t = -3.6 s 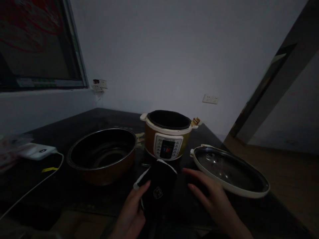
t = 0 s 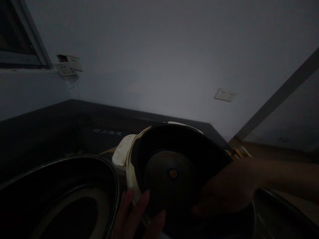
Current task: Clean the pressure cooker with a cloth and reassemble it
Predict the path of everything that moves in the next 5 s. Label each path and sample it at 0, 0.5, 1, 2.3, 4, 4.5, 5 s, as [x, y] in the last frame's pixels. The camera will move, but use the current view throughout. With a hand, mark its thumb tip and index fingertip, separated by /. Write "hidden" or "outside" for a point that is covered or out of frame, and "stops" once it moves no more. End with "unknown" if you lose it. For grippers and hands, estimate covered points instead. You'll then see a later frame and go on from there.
black cloth with white trim: hidden hidden [209, 183] [196, 154] hidden [208, 193] [180, 216]
right hand: [199, 215]/[207, 225] [179, 146]/[168, 147] [204, 189]/[212, 191] [194, 158]/[193, 161] unknown

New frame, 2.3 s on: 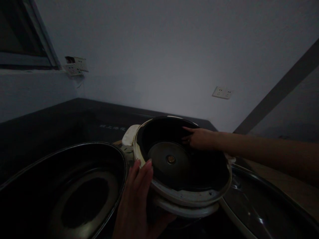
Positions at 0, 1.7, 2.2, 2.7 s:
black cloth with white trim: [192, 144] hidden [200, 171] [173, 172]
left hand: [166, 201]/[150, 169] [169, 205]/[154, 172] [167, 199]/[155, 170] [156, 206]/[152, 169]

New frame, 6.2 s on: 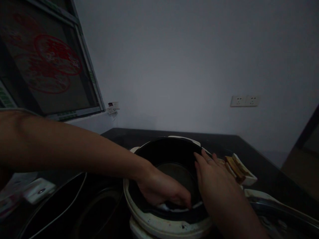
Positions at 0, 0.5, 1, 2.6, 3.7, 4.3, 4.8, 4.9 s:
black cloth with white trim: [172, 206] [150, 201] hidden hidden [174, 162] [182, 171] [179, 206] [180, 207]
left hand: [192, 212]/[198, 238] [155, 213]/[149, 234] unknown
right hand: [202, 168]/[195, 155] [208, 170]/[195, 153] [206, 171]/[194, 155] [197, 161]/[193, 155] [195, 161]/[192, 154] stops

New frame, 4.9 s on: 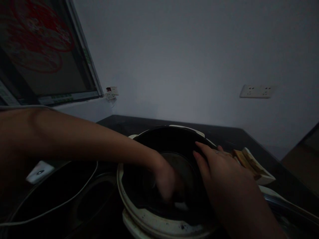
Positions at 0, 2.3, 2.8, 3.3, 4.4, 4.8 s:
black cloth with white trim: [178, 199] hidden [165, 160] [181, 156] [175, 182] [157, 176]

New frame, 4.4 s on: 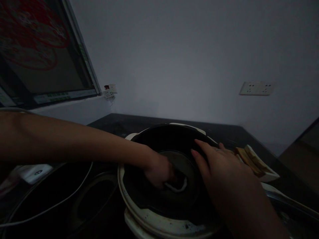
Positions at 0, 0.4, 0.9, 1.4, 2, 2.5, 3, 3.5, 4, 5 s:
black cloth with white trim: [175, 180] [158, 173] [173, 165] [185, 159] [158, 184] [184, 173] [161, 153] [142, 148] [169, 173] [197, 125]
left hand: [161, 188]/[171, 189] [144, 182]/[149, 184] unknown
right hand: [198, 152]/[195, 143] [199, 152]/[196, 144] [197, 154]/[194, 143] [197, 153]/[195, 142] [196, 153]/[195, 144] [196, 152]/[195, 143] [195, 149]/[195, 141] [187, 157]/[182, 138] unknown

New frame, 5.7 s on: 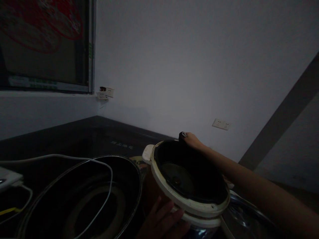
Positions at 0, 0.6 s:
black cloth with white trim: [183, 137] [170, 134]
left hand: [174, 228]/[186, 226] [154, 200]/[149, 177]
right hand: [180, 137]/[182, 141] [172, 135]/[169, 136]

